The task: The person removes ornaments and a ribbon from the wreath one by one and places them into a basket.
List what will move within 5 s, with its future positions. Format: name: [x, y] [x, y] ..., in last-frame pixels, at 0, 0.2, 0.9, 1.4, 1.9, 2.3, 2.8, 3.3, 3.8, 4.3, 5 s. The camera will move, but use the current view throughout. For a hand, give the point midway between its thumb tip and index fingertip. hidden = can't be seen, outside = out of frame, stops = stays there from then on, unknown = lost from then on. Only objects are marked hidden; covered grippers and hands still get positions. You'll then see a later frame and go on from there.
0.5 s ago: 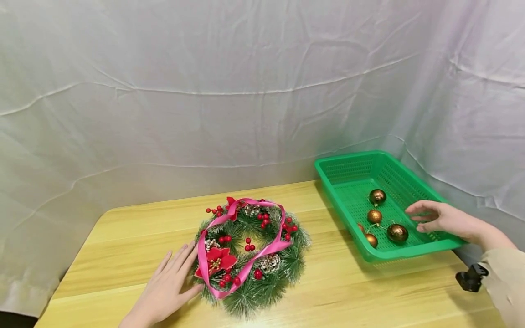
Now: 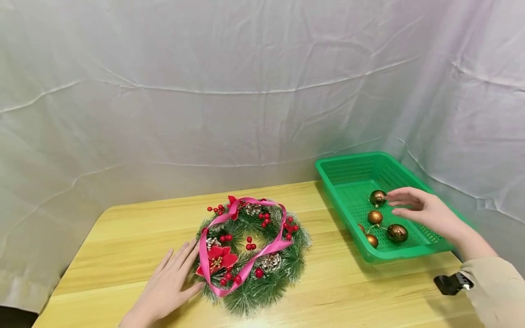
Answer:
pink satin ribbon: [258, 252] [258, 252] [258, 252] [249, 265] [246, 268] [241, 264] [239, 234] [219, 227] [236, 250] [236, 254] [242, 213]
right hand: [391, 204] [368, 202] [261, 253] [244, 266] [245, 269] [242, 261] [241, 228] [218, 261] [250, 271] [248, 296] [259, 184]

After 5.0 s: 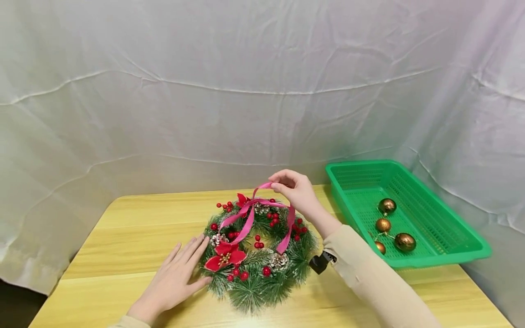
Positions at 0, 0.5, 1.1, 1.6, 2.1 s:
pink satin ribbon: [252, 211] [257, 216] [257, 215] [256, 211] [260, 196]
right hand: [271, 183] [275, 200] [272, 203] [272, 199] [276, 186]

